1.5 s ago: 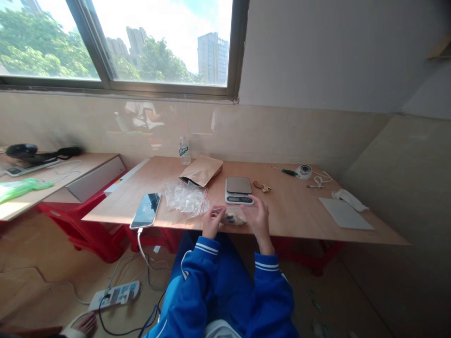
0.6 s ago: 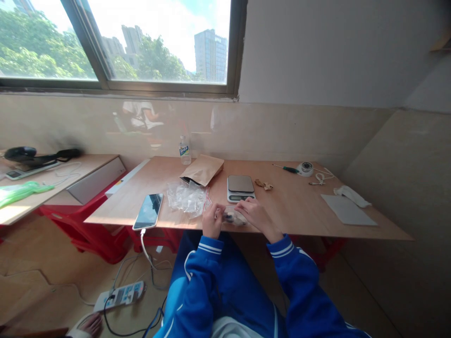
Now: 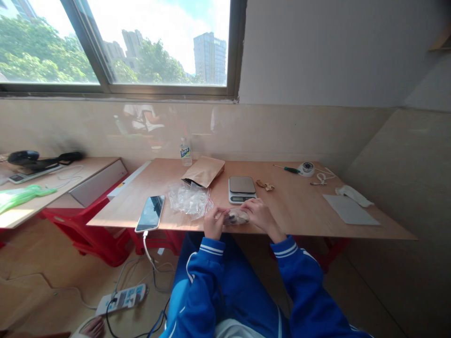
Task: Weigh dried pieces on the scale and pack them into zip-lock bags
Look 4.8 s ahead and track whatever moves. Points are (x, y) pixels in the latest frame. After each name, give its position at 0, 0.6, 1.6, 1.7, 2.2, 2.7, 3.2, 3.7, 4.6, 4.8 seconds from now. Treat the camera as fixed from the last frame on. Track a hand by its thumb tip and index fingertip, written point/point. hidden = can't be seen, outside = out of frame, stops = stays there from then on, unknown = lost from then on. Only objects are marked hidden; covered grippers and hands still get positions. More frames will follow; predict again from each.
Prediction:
clear zip-lock bag filled with dried pieces: (236, 217) (274, 208) (287, 196) stops
small bunch of tan dried slices: (265, 186) (265, 186) (263, 183) (263, 184) (249, 176) (237, 182) stops
left hand: (228, 210)/(227, 212) (225, 208)/(227, 210) (221, 212)/(223, 217) (220, 212)/(221, 217) (218, 212)/(219, 217) (215, 212)/(217, 218) (207, 205)/(210, 203) (184, 179)/(188, 173) (202, 178)/(202, 176) (201, 179)/(201, 178)
right hand: (243, 207)/(241, 210) (280, 191)/(275, 190) (256, 185)/(257, 179) (257, 185)/(257, 182) (248, 177)/(246, 174) (253, 177)/(249, 176) (250, 181)/(245, 178) (261, 180)/(256, 180) (209, 194)/(202, 188) (210, 197)/(204, 194)

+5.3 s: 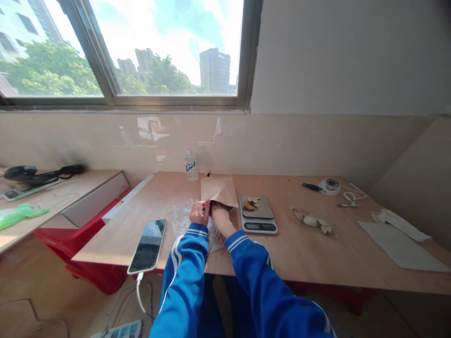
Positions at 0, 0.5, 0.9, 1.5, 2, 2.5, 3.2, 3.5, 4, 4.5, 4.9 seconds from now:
dark round dried slice: hidden (216, 215) (267, 208) (264, 204) stops
handful of brown dried slices: hidden hidden hidden hidden hidden (215, 210) (258, 207) stops
right hand: (212, 207)/(210, 203) (214, 216)/(210, 211) (266, 212)/(266, 202) (257, 211)/(254, 203) (213, 209)/(211, 203) (217, 208)/(215, 207) (261, 213)/(258, 211) (234, 229)/(224, 222) (211, 204)/(208, 202) (214, 206)/(213, 204) (214, 206)/(214, 204)

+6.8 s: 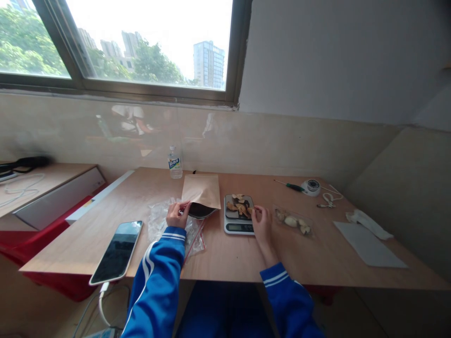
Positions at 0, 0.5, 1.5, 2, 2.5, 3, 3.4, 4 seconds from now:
dark round dried slice: (247, 204) (247, 204) (247, 204) (247, 204) (247, 204) (246, 202) (264, 206) hidden
right hand: (255, 210)/(255, 208) (258, 211)/(256, 209) (260, 212)/(254, 210) (257, 212)/(253, 209) (254, 198)/(252, 199) (250, 198)/(251, 199) (265, 202)/(264, 201) (246, 194)/(240, 197)

